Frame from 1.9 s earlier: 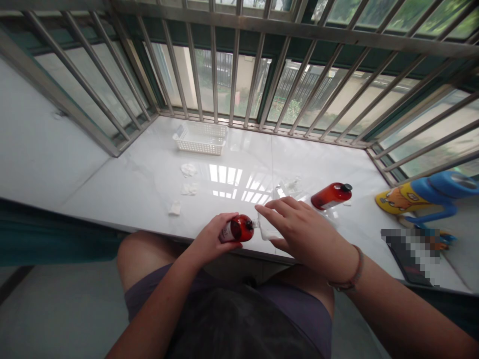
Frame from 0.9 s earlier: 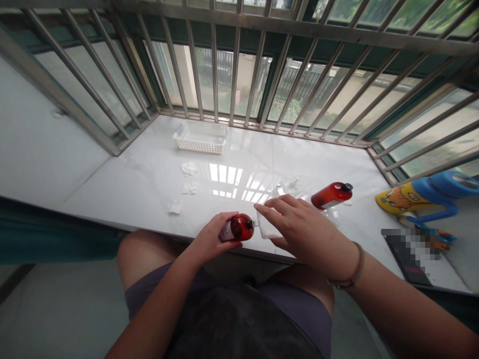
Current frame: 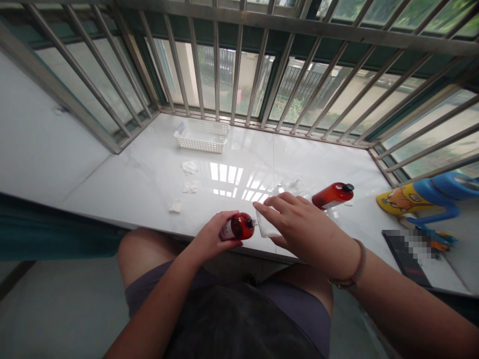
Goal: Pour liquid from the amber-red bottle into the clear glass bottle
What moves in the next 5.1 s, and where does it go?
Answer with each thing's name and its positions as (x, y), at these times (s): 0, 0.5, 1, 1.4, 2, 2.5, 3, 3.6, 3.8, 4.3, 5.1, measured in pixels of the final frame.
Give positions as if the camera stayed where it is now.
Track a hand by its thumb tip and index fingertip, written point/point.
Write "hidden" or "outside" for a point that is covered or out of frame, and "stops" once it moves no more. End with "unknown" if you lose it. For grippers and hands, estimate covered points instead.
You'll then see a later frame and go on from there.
uncapped amber-red bottle: (238, 227) (238, 227) (238, 227) (237, 227) (240, 230) (252, 233) (258, 235) stops
clear square glass bottle: (268, 223) (268, 224) (268, 224) (267, 223) (279, 230) (310, 232) (313, 229) (310, 225) (308, 225) (306, 222) (305, 220)
left hand: (240, 243)/(239, 213) (240, 243)/(239, 213) (240, 243)/(239, 213) (239, 243)/(239, 213) (244, 247)/(241, 215) (258, 253)/(252, 216) (264, 257)/(259, 217) unknown
right hand: (274, 235)/(254, 207) (273, 235)/(253, 207) (273, 234)/(253, 207) (273, 233)/(253, 206) (277, 242)/(280, 212) (309, 239)/(318, 211) (308, 243)/(313, 205) (301, 241)/(304, 200) (301, 242)/(302, 199) (299, 242)/(300, 198) (297, 243)/(295, 197)

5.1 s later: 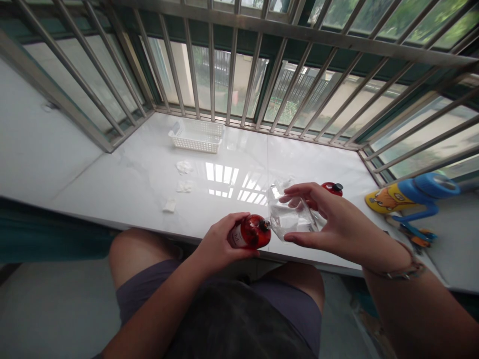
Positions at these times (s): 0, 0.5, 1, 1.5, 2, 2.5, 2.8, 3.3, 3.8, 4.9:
uncapped amber-red bottle: (251, 232) (250, 233) (250, 233) (250, 234) (249, 231) (223, 204) (226, 185) (250, 180) stops
clear square glass bottle: (293, 216) (292, 215) (291, 215) (289, 214) (290, 218) (295, 241) (299, 242) (294, 228) stops
crumpled white tissue: (183, 167) (183, 167) (183, 167) (183, 167) (183, 167) (183, 167) (183, 167) (183, 167) (183, 167) (222, 220)
left hand: (257, 255)/(250, 216) (258, 256)/(250, 216) (258, 256)/(250, 217) (258, 257)/(250, 217) (257, 255)/(248, 215) (232, 216)/(218, 191) (234, 194)/(222, 173) (258, 187)/(246, 171) (224, 188)/(222, 183) (220, 219)/(223, 217)
right hand: (286, 240)/(285, 195) (285, 241)/(282, 196) (285, 238)/(281, 195) (282, 239)/(278, 195) (287, 238)/(288, 197) (291, 248)/(296, 225) (293, 249)/(304, 233) (288, 234)/(301, 221) (319, 246)/(321, 246) (312, 259)/(311, 255)

